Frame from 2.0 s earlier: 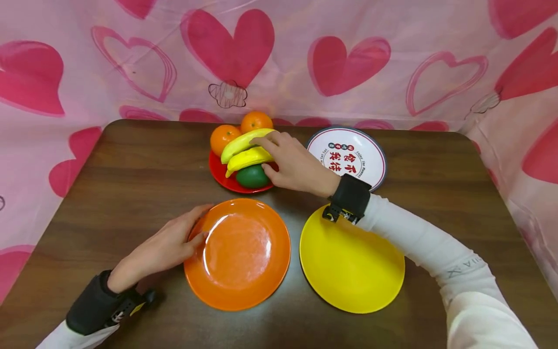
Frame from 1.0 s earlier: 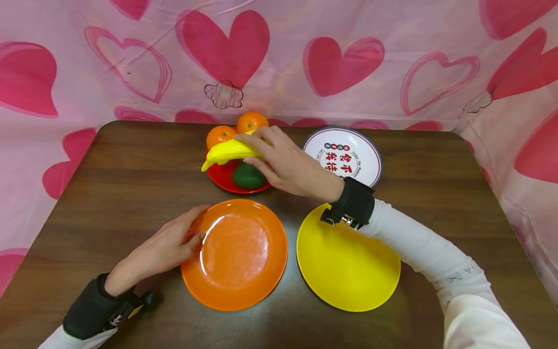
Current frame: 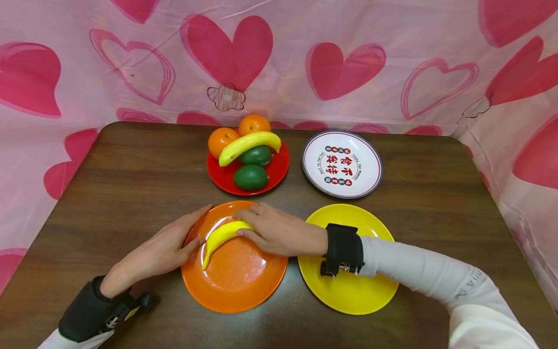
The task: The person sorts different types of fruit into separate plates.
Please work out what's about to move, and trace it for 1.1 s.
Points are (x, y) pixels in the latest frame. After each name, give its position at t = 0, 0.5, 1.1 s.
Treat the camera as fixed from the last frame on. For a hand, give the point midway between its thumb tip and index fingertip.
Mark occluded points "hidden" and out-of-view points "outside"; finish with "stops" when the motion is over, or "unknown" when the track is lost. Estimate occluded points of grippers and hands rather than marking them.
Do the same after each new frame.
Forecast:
right hand: (229, 228) (219, 240) (241, 143)

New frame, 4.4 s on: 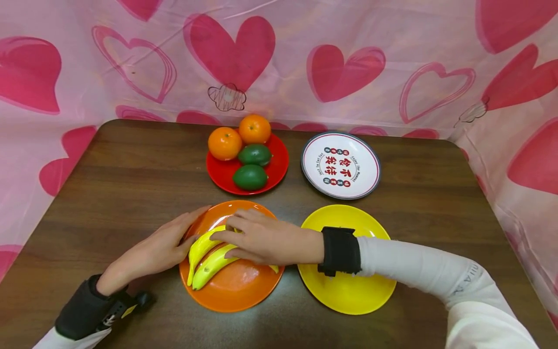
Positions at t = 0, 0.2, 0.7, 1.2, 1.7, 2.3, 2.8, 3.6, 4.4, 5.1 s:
green lime: (250, 177) (250, 177) (250, 177) (250, 177) (250, 177) (250, 177) (256, 176) (263, 177) (362, 237) (357, 262)
left hand: (200, 225) (201, 224) (201, 225) (203, 219) (206, 201) (256, 166) (266, 177) (272, 180) (374, 249) (366, 277)
right hand: (214, 250) (227, 239) (292, 211) (369, 219) (384, 240) (383, 247) stops

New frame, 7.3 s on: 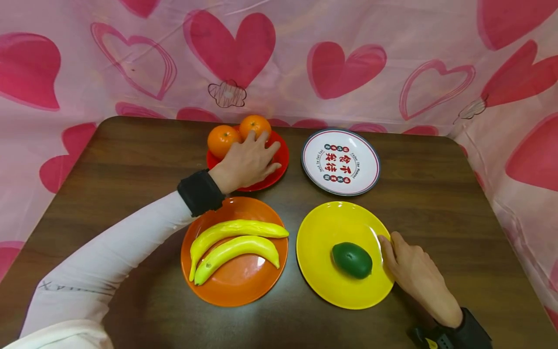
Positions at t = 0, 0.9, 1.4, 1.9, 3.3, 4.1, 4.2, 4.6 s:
green lime: hidden hidden hidden (301, 173) (355, 226) (354, 226) (354, 225) (349, 224)
left hand: (274, 156) (272, 164) (276, 160) (311, 172) (371, 234) (369, 235) (370, 234) (363, 219)

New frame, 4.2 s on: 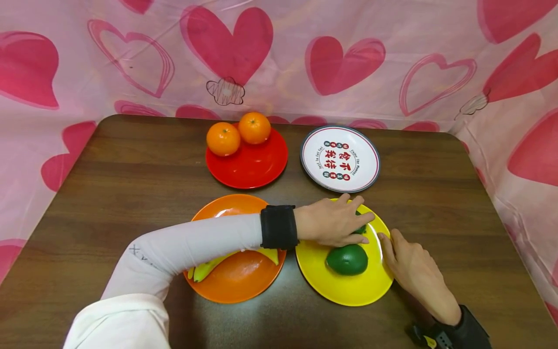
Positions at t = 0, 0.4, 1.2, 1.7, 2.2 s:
left hand: (369, 232) (362, 217) (294, 193) (260, 156) (233, 131)
right hand: (384, 244) (383, 244) (389, 203) (373, 158) (369, 155)

